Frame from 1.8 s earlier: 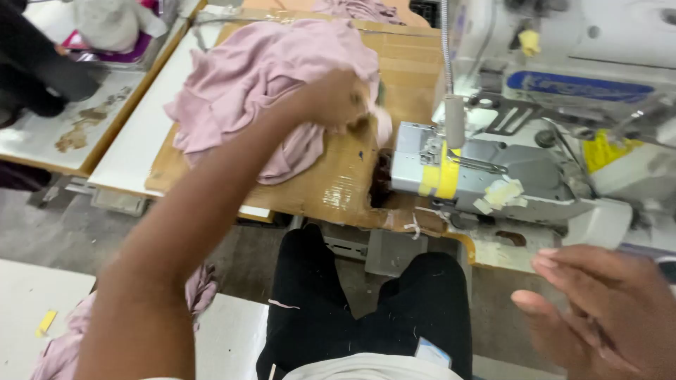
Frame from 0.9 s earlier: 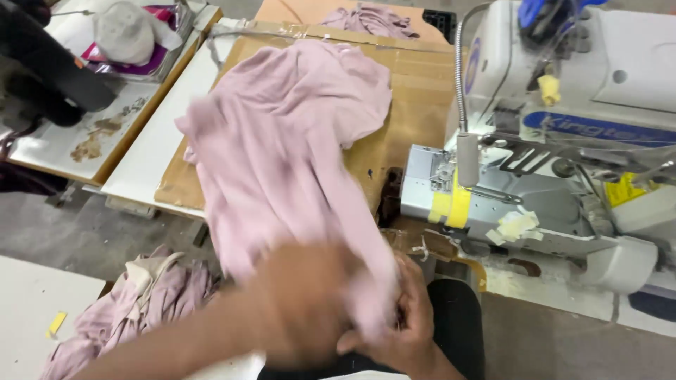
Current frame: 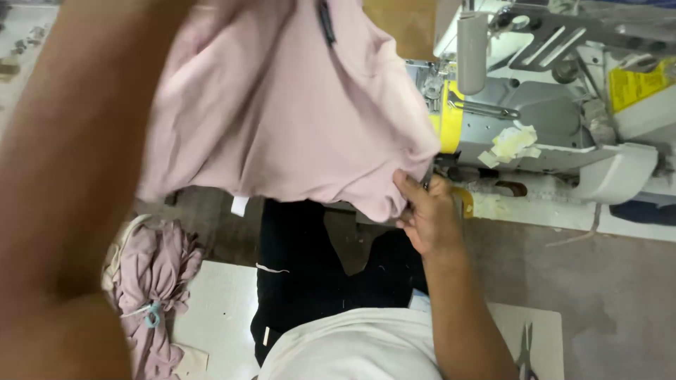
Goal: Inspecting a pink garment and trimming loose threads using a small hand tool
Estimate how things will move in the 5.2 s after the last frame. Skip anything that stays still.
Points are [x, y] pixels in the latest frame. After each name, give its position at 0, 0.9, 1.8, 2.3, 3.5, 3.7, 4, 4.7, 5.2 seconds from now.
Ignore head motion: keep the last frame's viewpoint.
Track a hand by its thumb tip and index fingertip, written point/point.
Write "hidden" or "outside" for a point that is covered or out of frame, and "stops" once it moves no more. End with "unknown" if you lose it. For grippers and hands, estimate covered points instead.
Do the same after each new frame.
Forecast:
pink T-shirt: [296, 116] [255, 117] [244, 98] [266, 104] [343, 218] [347, 231] [338, 243] [254, 108] [256, 129]
metal thread snips: [428, 179] [416, 203] [395, 219] [403, 261] [420, 228] [425, 236] [447, 246] [391, 211] [388, 249]
small pale sticker: hidden hidden hidden hidden hidden hidden [387, 236] [360, 177] [351, 212]
left hand: [173, 42]/[171, 7] [293, 161]/[308, 189] [328, 194]/[336, 195] [229, 27]/[235, 22] [357, 227]/[363, 200] [358, 240]/[372, 213] [286, 259]/[291, 247] [351, 216]/[345, 187] [320, 222]/[315, 222]
right hand: [394, 169]/[403, 190] [373, 203]/[386, 173] [371, 214]/[372, 207] [382, 256]/[383, 257] [371, 216]/[377, 219] [377, 235]/[384, 223] [403, 252]/[410, 248] [357, 198]/[354, 202] [363, 231]/[359, 223]

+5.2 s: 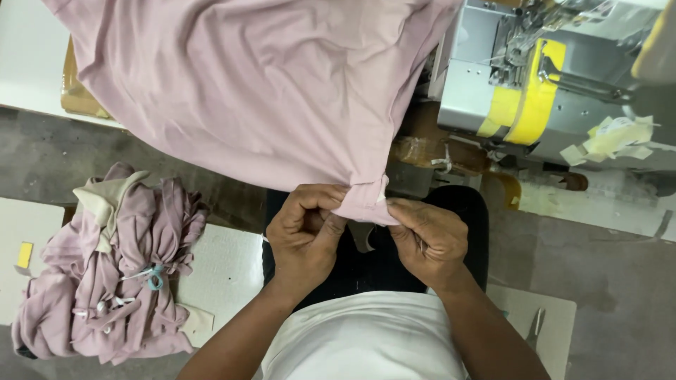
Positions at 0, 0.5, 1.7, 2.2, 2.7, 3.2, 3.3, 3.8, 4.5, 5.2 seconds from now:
pink T-shirt: [269, 84] [268, 85] [277, 95] [279, 93] [289, 85] [307, 59] [311, 55] [313, 59] [312, 62] [311, 66]
metal thread snips: [420, 243] hidden [424, 284] [446, 294] [470, 260] [509, 254] [485, 284] [468, 283] [492, 207] [455, 293]
small pale sticker: [381, 196] [383, 204] [379, 211] [383, 210] hidden hidden hidden hidden [398, 223] [413, 217]
left hand: [344, 208]/[338, 207] [344, 214]/[333, 212] [339, 212]/[328, 206] [339, 221]/[322, 226] [354, 201]/[369, 191] [427, 184]/[420, 185] [422, 195]/[414, 196] [391, 210]/[381, 212] [386, 233]/[378, 236] [390, 244]/[384, 234]
right hand: [392, 218]/[388, 209] [386, 227]/[381, 220] [396, 231]/[390, 233] [419, 231]/[420, 243] [440, 218]/[445, 201] [482, 212]/[482, 200] [459, 226]/[462, 221] [419, 233]/[417, 223] [441, 186]/[437, 199] [417, 229]/[416, 238]

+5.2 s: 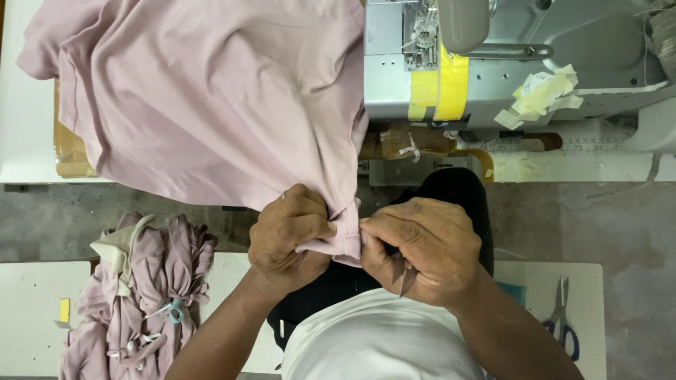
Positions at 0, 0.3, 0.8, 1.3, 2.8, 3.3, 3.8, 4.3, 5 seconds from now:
pink T-shirt: [222, 95] [225, 95] [214, 99] [199, 93] [183, 56] [187, 59] [194, 61] [204, 63] [200, 86]
metal thread snips: [405, 277] [422, 224] [565, 206] [449, 225] [479, 150] [480, 156] [482, 155] [482, 153] [469, 140]
small pale sticker: [367, 211] [375, 207] [532, 136] hidden hidden hidden hidden hidden hidden
left hand: [338, 241]/[337, 232] [347, 243]/[342, 244] [300, 188]/[288, 183] [329, 186]/[320, 179] outside outside outside [420, 4]/outside [391, 5]/[355, 6]
right hand: [361, 222]/[359, 231] [387, 203]/[384, 211] [554, 138]/[550, 138] [410, 198]/[407, 180] [433, 123]/[421, 152] [433, 129]/[425, 156] [435, 128]/[426, 154] [431, 129]/[429, 142] [419, 118]/[416, 132]

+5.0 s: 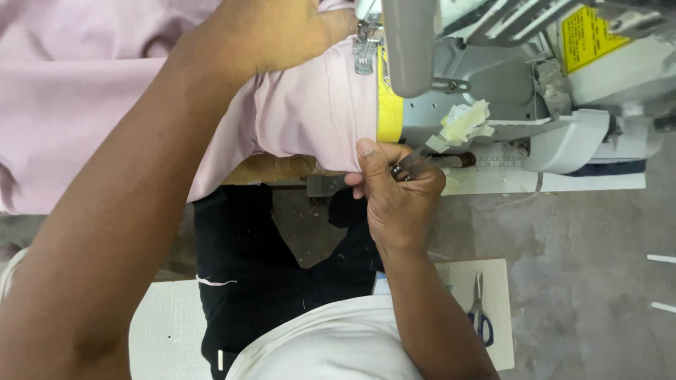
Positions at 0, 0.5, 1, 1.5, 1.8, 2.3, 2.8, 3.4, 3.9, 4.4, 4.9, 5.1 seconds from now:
pink T-shirt: [111, 100] [118, 104] [120, 106] [124, 88] [92, 68] [79, 48] [72, 51] [77, 47] [95, 36] [69, 69] [143, 125] [153, 125]
metal thread snips: [408, 166] [410, 175] [410, 174] [409, 170] [407, 168] [405, 164] [409, 166] [408, 178] [398, 217] [399, 229] [304, 265] [300, 261]
left hand: [331, 31]/[295, 28] [317, 171]/[334, 120] [314, 156]/[326, 118] [320, 151]/[321, 117] [320, 148]/[320, 116] [323, 139]/[314, 114] [331, 124]/[318, 105] [327, 6]/outside [347, 17]/[336, 31] [174, 91]/[179, 101] [124, 262]/[136, 258] [143, 247]/[151, 245]
right hand: [362, 143]/[359, 156] [370, 152]/[367, 169] [372, 149]/[370, 170] [373, 145]/[369, 168] [369, 142]/[366, 165] [372, 136]/[378, 167] [377, 134]/[382, 165] [374, 148]/[374, 171] [371, 203]/[376, 224] [372, 223]/[375, 225] [263, 279]/[272, 248] [261, 272]/[269, 242]

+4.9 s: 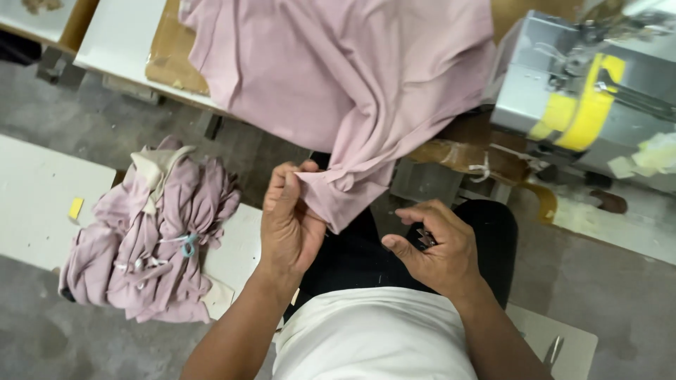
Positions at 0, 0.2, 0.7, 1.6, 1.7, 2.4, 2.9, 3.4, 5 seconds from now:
pink T-shirt: [349, 69] [350, 73] [351, 51] [370, 190] [369, 188] [344, 238] [194, 242] [309, 241] [245, 270]
metal thread snips: [425, 235] [422, 230] [445, 230] [483, 177] [479, 181] [416, 219] [369, 248] [367, 274] [493, 248]
left hand: [291, 173]/[296, 175] [302, 169]/[306, 170] [395, 242]/[396, 241] [258, 334]/[261, 336] [298, 317]/[273, 307] [315, 235]/[325, 227] [58, 225]/[75, 219] [310, 293]/[319, 249] unknown
right hand: [385, 233]/[398, 210] [384, 226]/[397, 204] [419, 236]/[419, 200] [447, 166]/[450, 155] [442, 169]/[452, 162] [399, 246]/[409, 177] [345, 282]/[330, 234] [328, 303]/[335, 299] [463, 238]/[453, 231]

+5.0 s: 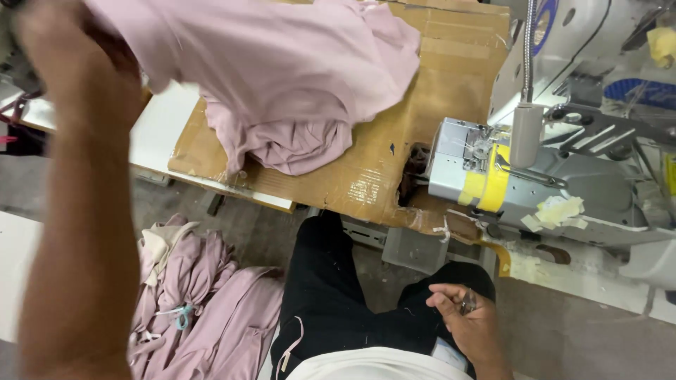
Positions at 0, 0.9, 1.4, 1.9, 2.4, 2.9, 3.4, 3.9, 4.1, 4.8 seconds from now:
pink T-shirt: hidden [325, 123] [352, 150] [361, 154] [364, 165] [374, 163] [382, 160] [393, 159] [386, 162] [386, 171]
metal thread snips: [467, 303] [397, 192] [450, 240] [444, 255] [456, 289] [452, 298] [451, 289] [620, 267] [574, 279] [471, 297]
small pale sticker: hidden hidden hidden [401, 206] [395, 225] [414, 246] [426, 240] [593, 215] hidden hidden
right hand: [439, 294]/[431, 289] [356, 180]/[363, 196] [413, 230]/[421, 216] [400, 231]/[411, 213] [432, 242]/[430, 236] [412, 254]/[414, 248] [425, 245]/[424, 243] [602, 224]/[596, 223] [556, 239]/[558, 228] [442, 255]/[445, 246]

